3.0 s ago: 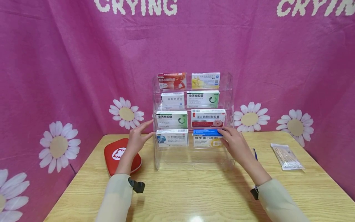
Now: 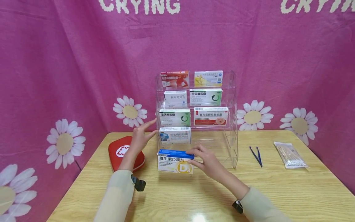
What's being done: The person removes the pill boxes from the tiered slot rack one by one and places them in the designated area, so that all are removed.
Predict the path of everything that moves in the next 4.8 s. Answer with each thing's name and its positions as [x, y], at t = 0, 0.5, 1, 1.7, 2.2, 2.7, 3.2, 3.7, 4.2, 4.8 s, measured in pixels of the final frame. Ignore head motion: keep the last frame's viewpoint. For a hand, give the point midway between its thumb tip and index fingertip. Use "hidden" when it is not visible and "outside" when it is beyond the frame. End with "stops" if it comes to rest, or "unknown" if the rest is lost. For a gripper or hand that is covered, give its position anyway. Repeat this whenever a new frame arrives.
blue and orange vitamin D3 box: [176, 162] [168, 173] [162, 178] [158, 181] stops
right hand: [189, 156] [180, 164] [174, 169] [170, 172] [171, 173] [170, 168] [181, 149] [189, 132] [188, 132] [194, 133]

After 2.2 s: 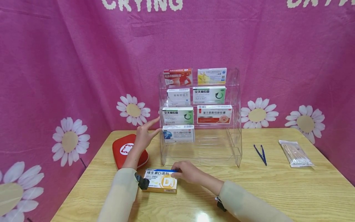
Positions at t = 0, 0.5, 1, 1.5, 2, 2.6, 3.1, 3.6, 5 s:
white pill box with blue head graphic: [179, 134] [179, 134] [179, 134] [179, 134] [178, 135] [183, 135] [190, 130] [194, 149] [192, 183]
right hand: [174, 171] [173, 166] [184, 148] [193, 131] [191, 130] [197, 131] [205, 130] [210, 145] [206, 171]

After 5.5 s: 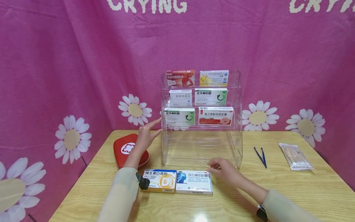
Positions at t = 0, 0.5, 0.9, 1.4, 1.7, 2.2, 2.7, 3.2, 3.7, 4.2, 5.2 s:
red and white pill box: [216, 116] [216, 116] [216, 116] [215, 116] [215, 115] [217, 108] [201, 130] [176, 181] [165, 205] [154, 206] [152, 206]
right hand: [208, 165] [224, 129] [228, 113] [227, 113] [227, 112] [232, 108] [219, 133] [194, 173] [181, 192] [172, 195] [172, 176]

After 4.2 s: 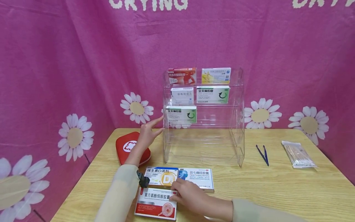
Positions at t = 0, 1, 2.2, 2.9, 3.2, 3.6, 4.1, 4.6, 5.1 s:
green and white pill box: [181, 115] [181, 115] [181, 115] [191, 110] [192, 123] [193, 157] [199, 193] [198, 203] [196, 204]
right hand: [174, 192] [174, 174] [194, 112] [206, 111] [209, 127] [211, 155] [214, 182] [212, 192] [210, 193]

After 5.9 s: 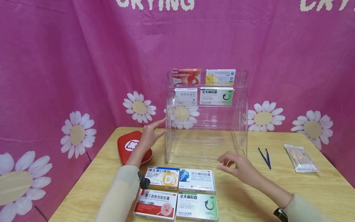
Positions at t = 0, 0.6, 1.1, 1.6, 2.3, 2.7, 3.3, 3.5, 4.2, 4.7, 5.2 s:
green and white pill box: [216, 96] [216, 96] [217, 96] [217, 96] [218, 92] [221, 93] [230, 123] [233, 136] [238, 172] [237, 184] [236, 183]
right hand: [219, 163] [229, 104] [229, 93] [229, 94] [231, 90] [236, 93] [247, 123] [249, 135] [252, 167] [248, 174] [244, 175]

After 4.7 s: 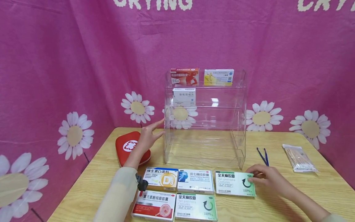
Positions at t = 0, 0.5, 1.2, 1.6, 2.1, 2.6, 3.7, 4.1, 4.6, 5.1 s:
small white pill box: [184, 97] [184, 97] [184, 97] [184, 97] [184, 97] [184, 97] [188, 97] [195, 91] [211, 96] [231, 108]
right hand: [246, 174] [243, 175] [243, 174] [243, 158] [229, 130] [206, 105] [196, 94] [205, 91] [222, 96] [243, 108]

